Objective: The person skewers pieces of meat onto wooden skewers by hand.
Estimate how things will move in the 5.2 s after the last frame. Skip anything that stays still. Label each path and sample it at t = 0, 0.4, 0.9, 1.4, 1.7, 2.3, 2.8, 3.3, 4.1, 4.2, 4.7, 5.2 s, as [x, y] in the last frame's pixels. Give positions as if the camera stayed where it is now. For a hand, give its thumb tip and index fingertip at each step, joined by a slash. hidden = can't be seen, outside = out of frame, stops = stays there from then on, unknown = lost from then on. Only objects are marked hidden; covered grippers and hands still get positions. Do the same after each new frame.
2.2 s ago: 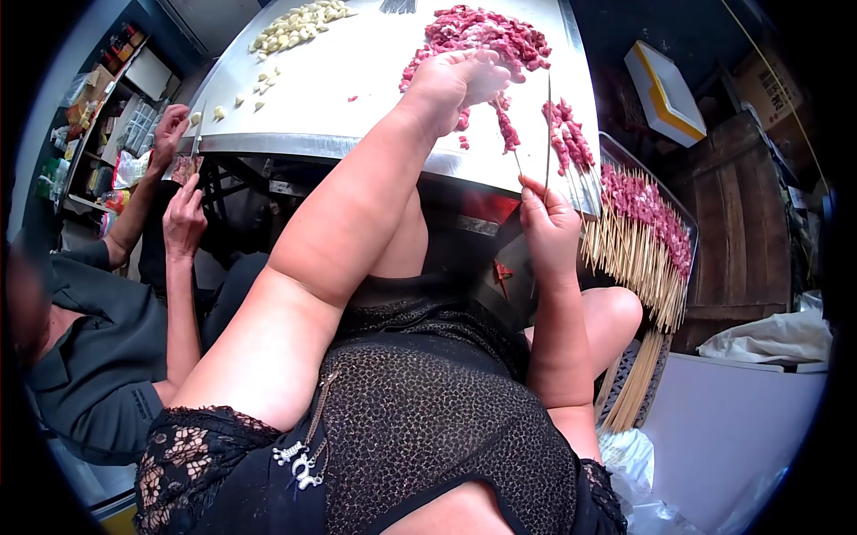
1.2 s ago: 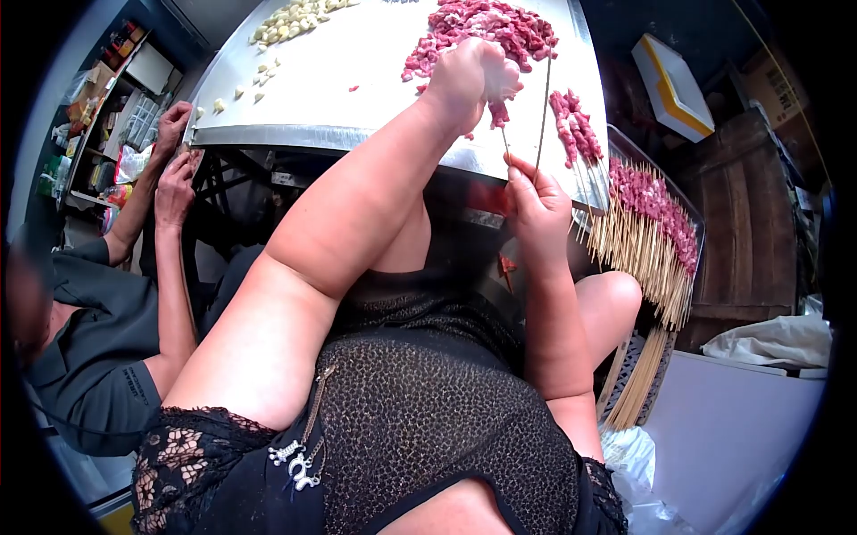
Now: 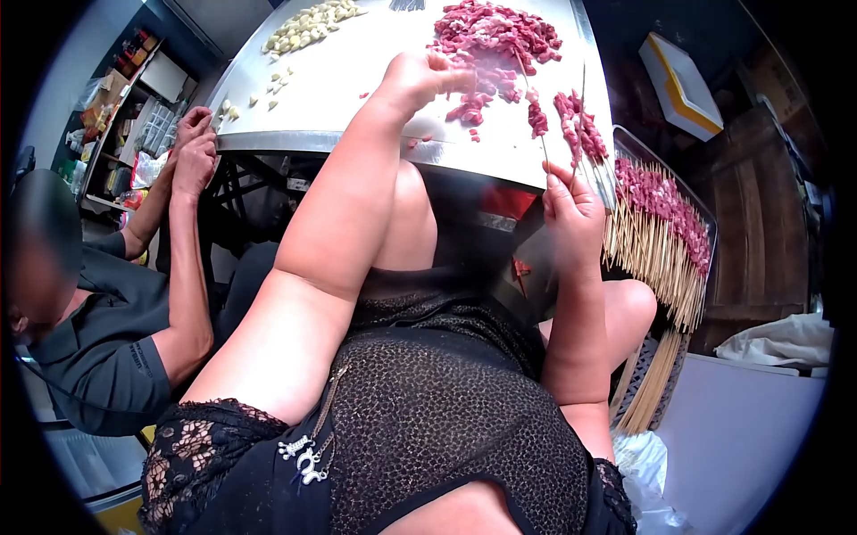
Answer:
wooden meat skewer: [541, 136] [528, 144] [529, 146] [523, 148] [520, 150] [521, 145] [525, 143] [524, 142] [513, 138] [510, 138] [514, 135] [511, 145]
wooden meat skewer: [580, 131] [564, 132] [565, 137] [556, 138] [551, 138] [550, 134] [557, 131] [557, 129] [530, 136] [535, 132] [548, 140] [537, 166]
piece of raw meat: [451, 63] [447, 41] [457, 51] [472, 50] [474, 45] [487, 48] [491, 50] [496, 55] [494, 85] [492, 85] hidden hidden
left hand: [465, 77]/[456, 82] [450, 39]/[462, 55] [464, 56]/[467, 49] [466, 47]/[474, 44] [471, 51]/[475, 45] [487, 57]/[491, 49] [484, 46]/[499, 52] [490, 52]/[508, 59] [480, 64]/[493, 63] [477, 62]/[490, 63] [490, 56]/[512, 59] [508, 65]/[506, 70]

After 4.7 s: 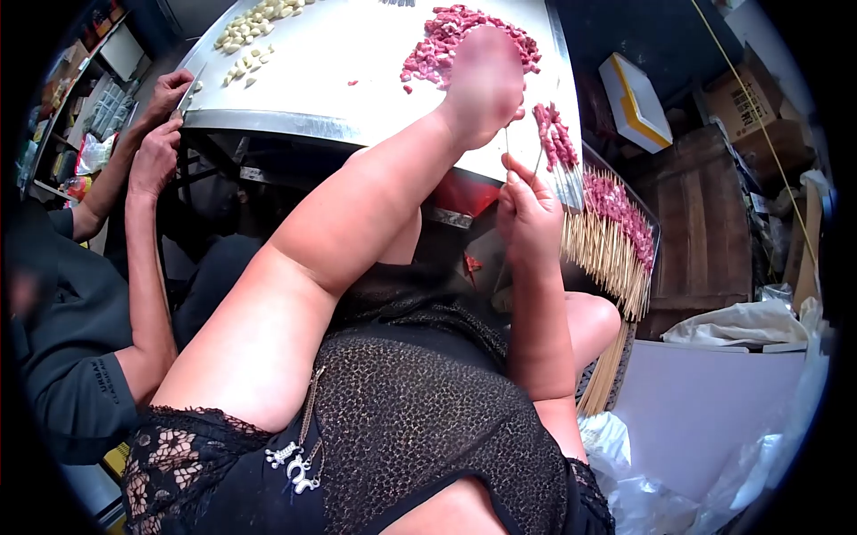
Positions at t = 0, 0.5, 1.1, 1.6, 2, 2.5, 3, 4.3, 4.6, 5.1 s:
wooden meat skewer: [506, 136] [502, 146] [564, 169] [560, 162] [560, 162] [560, 162] [560, 162] hidden hidden hidden
wooden meat skewer: [544, 144] [532, 166] [597, 145] [515, 137] [530, 132] [527, 132] stops
piece of raw meat: hidden hidden [470, 75] [483, 56] [515, 70] [511, 70] [519, 77] [513, 67] [515, 68] [526, 77]
left hand: [499, 64]/[514, 69] [520, 75]/[518, 79] [460, 76]/[470, 71] [477, 61]/[484, 70] [511, 64]/[521, 70] [508, 66]/[513, 70] [518, 73]/[528, 84] [503, 62]/[519, 71] [508, 65]/[524, 73] [522, 75]/[537, 81]
right hand: [513, 175]/[504, 159] [508, 179]/[500, 163] [582, 183]/[585, 165] [530, 177]/[524, 170] [540, 170]/[537, 154] [539, 172]/[538, 155] [536, 173]/[531, 159] [528, 170]/[527, 156] [526, 168]/[518, 154] [524, 161]/[521, 144]

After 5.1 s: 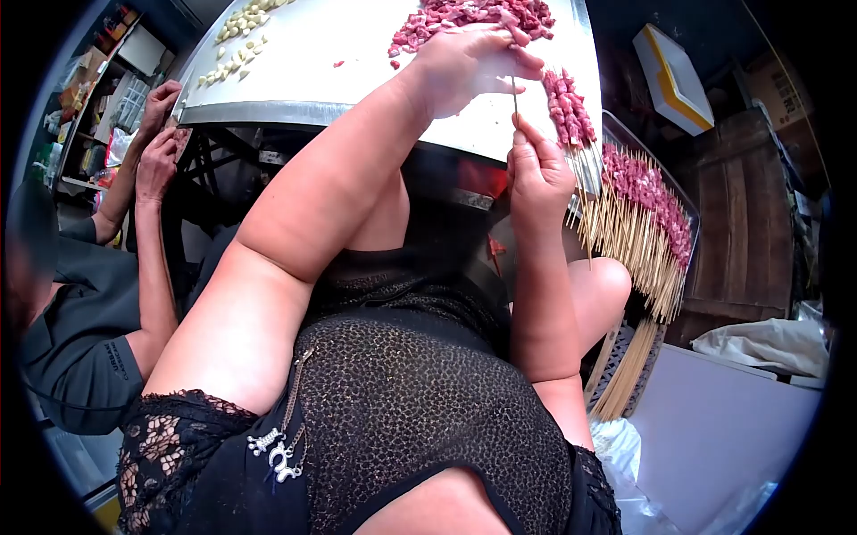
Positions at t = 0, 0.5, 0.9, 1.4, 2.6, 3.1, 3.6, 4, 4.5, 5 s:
wooden meat skewer: [516, 102] [525, 84] [517, 96] [555, 97] [562, 111] [557, 114] [551, 118] [516, 124] [507, 126] [504, 126]
piece of raw meat: [510, 37] [526, 67] [517, 73] [555, 83] [561, 92] [557, 95] [552, 97] [512, 102] [502, 106] [499, 102]
left hand: [503, 35]/[526, 42] [515, 48]/[536, 60] [515, 58]/[535, 69] [457, 42]/[453, 40] [489, 44]/[506, 35] [473, 53]/[473, 49] [499, 64]/[498, 59] [464, 17]/[471, 17] [460, 6]/[478, 14] [461, 6]/[476, 11]
right hand: [519, 138]/[516, 118] [528, 112]/[519, 94] [520, 134]/[513, 115] [555, 142]/[548, 124] [562, 154]/[556, 134] unknown

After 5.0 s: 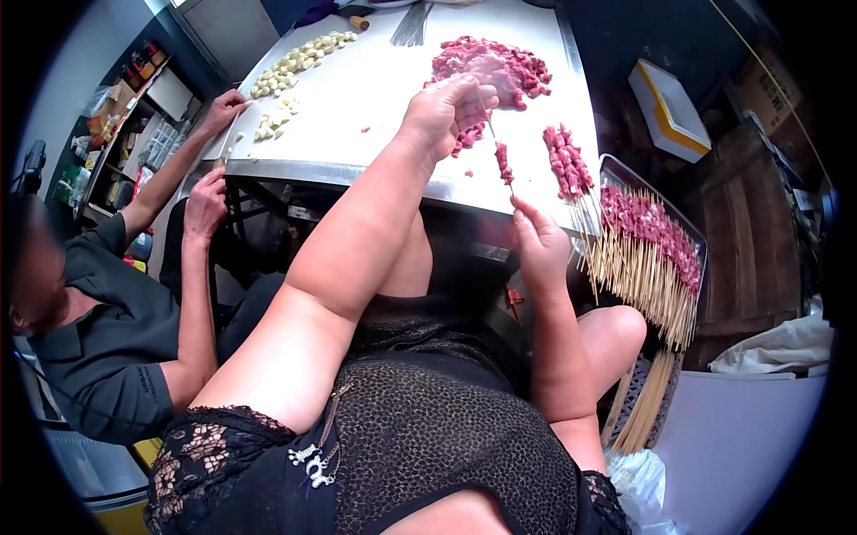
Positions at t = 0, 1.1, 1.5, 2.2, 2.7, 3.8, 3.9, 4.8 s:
wooden meat skewer: [509, 182] [513, 173] [507, 188] [518, 189] [516, 185] [510, 177] [509, 172] [528, 167]
piece of raw meat: [473, 83] [480, 79] [474, 83] [474, 83] [475, 81] [498, 108] [501, 109] [523, 125]
left hand: [466, 78]/[480, 82] [470, 83]/[502, 106] [459, 81]/[481, 81] [469, 79]/[483, 84] [470, 79]/[484, 85] [487, 90]/[505, 95] [493, 95]/[510, 100] [507, 100]/[505, 89]

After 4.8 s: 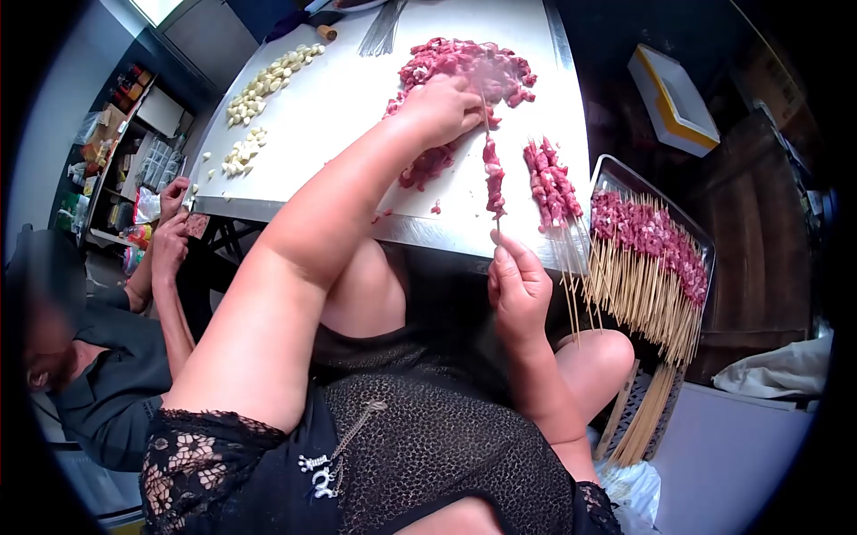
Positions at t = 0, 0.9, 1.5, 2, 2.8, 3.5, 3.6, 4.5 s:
wooden meat skewer: [497, 207] [513, 213] [507, 220] [512, 217] [488, 221] [511, 215] [513, 215] hidden
piece of raw meat: [490, 155] [508, 154] hidden hidden hidden hidden hidden hidden
piece of raw meat: hidden hidden [429, 88] [421, 105] [422, 100] [413, 90] [422, 89] [434, 105]
left hand: [478, 117]/[477, 101] [409, 146]/[405, 135] [425, 101]/[433, 90] [423, 103]/[421, 105] [416, 102]/[428, 99] [408, 115]/[418, 88] [419, 110]/[424, 91] [419, 102]/[438, 107]
right hand: [499, 254]/[492, 235] [514, 257]/[507, 237] [512, 262]/[503, 244] [514, 257]/[506, 239] [501, 262]/[494, 242] [516, 257]/[513, 234] [517, 256]/[514, 233] unknown

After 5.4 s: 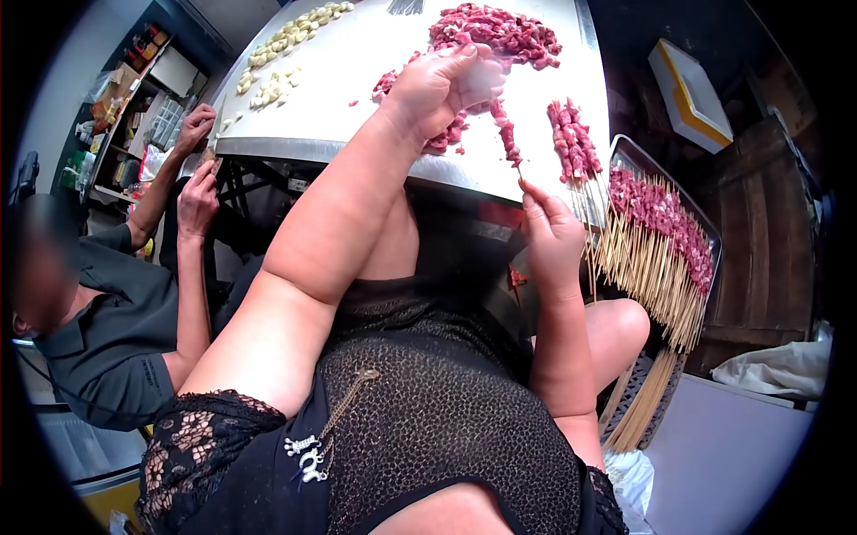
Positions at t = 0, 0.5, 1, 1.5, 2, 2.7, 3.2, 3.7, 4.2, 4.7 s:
wooden meat skewer: [517, 163] [541, 157] [520, 164] [510, 170] [515, 168] [529, 159] [518, 167] [591, 183] [583, 183] [583, 183]
piece of raw meat: [473, 52] [470, 69] [460, 61] [458, 51] [469, 52] [504, 97] hidden hidden hidden hidden
left hand: [469, 50]/[485, 53] [455, 81]/[467, 67] [460, 61]/[464, 65] [452, 48]/[464, 51] [460, 50]/[478, 55] [490, 75]/[508, 82] [495, 80]/[509, 90] [479, 68]/[494, 75] [456, 58]/[470, 50] [385, 16]/[393, 5]
right hand: [527, 200]/[523, 183] [543, 198]/[541, 179] [532, 205]/[528, 186] [522, 207]/[518, 191] [529, 204]/[527, 190] [533, 200]/[526, 184] [506, 221]/[506, 198] [606, 228]/[610, 211] [625, 416]/[625, 418] [625, 427]/[621, 429]

